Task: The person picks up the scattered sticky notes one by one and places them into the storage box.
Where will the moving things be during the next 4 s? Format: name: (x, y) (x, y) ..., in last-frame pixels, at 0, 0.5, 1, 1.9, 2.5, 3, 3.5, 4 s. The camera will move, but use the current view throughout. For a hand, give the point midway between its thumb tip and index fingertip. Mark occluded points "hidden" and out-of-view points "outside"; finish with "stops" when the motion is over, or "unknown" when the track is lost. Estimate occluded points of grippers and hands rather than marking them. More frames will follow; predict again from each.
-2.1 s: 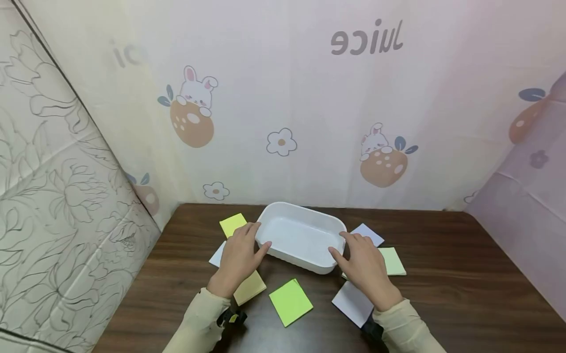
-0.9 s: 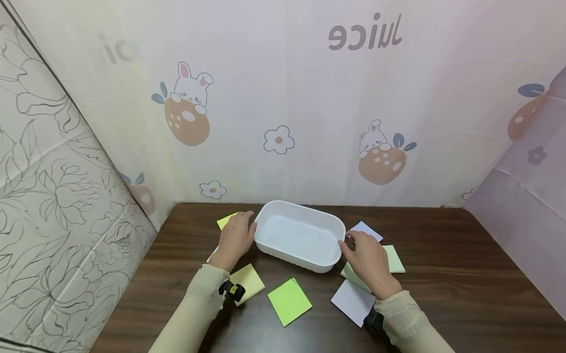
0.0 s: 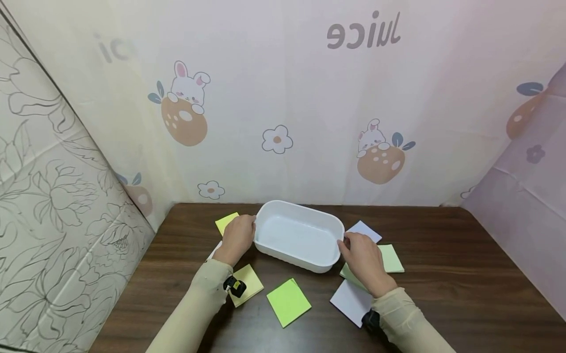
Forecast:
left hand: (263, 221) (261, 224) (256, 234) (257, 242) (257, 244) (261, 236) (268, 233) (278, 237)
right hand: (351, 247) (351, 245) (351, 242) (350, 232) (349, 232) (348, 226) (341, 230) (334, 239)

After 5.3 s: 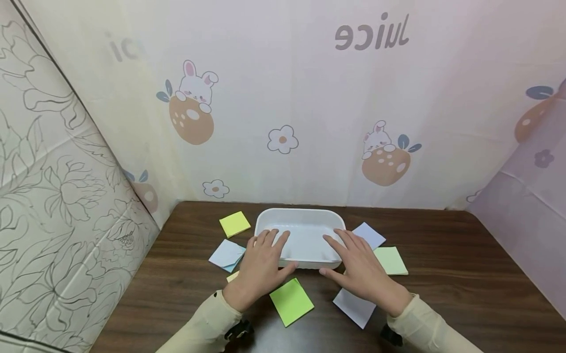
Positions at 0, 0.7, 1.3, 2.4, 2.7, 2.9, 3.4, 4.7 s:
left hand: (302, 250) (308, 254) (315, 256) (329, 256) (334, 257) (336, 258) (340, 257) (348, 257)
right hand: (331, 254) (336, 257) (342, 256) (361, 249) (368, 246) (371, 244) (376, 241) (378, 236)

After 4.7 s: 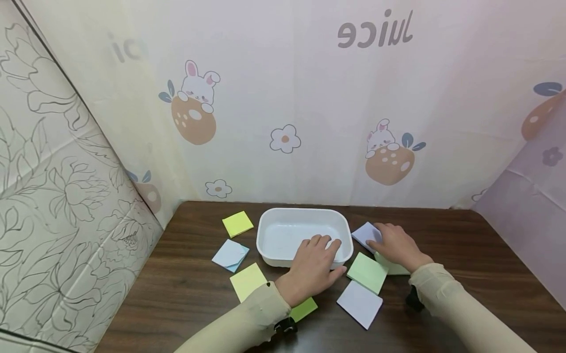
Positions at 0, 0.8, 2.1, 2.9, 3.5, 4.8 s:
lavender-blue sticky note pad: (370, 236) (370, 235) (378, 232) (380, 229) (377, 229) (362, 236)
right hand: (382, 236) (380, 236) (389, 220) (393, 217) (389, 217) (373, 224)

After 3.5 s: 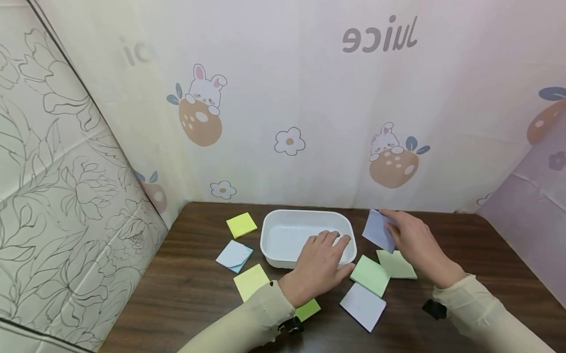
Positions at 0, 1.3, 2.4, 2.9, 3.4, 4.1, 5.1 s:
lavender-blue sticky note pad: (380, 230) (365, 238) (350, 240) (345, 242) (342, 241) (338, 241) (327, 243)
left hand: (360, 252) (350, 250) (339, 247) (334, 246) (331, 246) (327, 245) (322, 243)
right hand: (393, 219) (377, 226) (360, 229) (355, 230) (351, 231) (347, 230) (335, 233)

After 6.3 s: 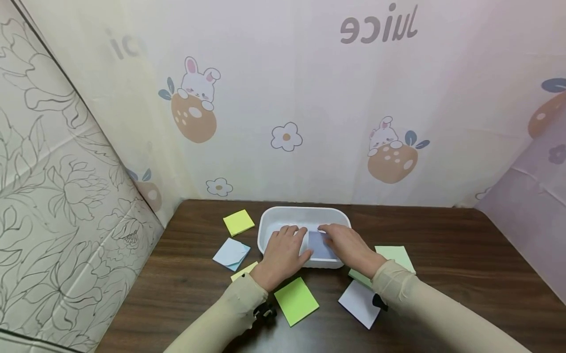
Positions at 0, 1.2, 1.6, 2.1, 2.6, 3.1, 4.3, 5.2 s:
left hand: (317, 241) (316, 240) (316, 240) (316, 240) (316, 239) (313, 240) (302, 237) (294, 231)
right hand: (331, 236) (331, 238) (331, 240) (330, 241) (329, 240) (327, 241) (317, 243) (312, 244)

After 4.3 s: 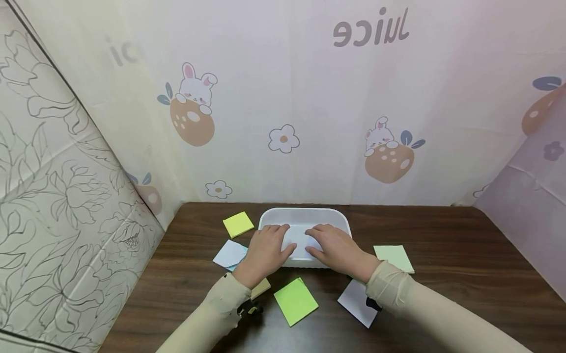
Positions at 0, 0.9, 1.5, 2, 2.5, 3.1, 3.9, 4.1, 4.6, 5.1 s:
left hand: (300, 237) (292, 231) (285, 228) (277, 225) (272, 225) (266, 226) (261, 226) (260, 225) (254, 226) (251, 225)
right hand: (315, 243) (310, 244) (304, 246) (300, 248) (296, 249) (292, 250) (287, 254) (284, 255) (277, 255) (270, 256)

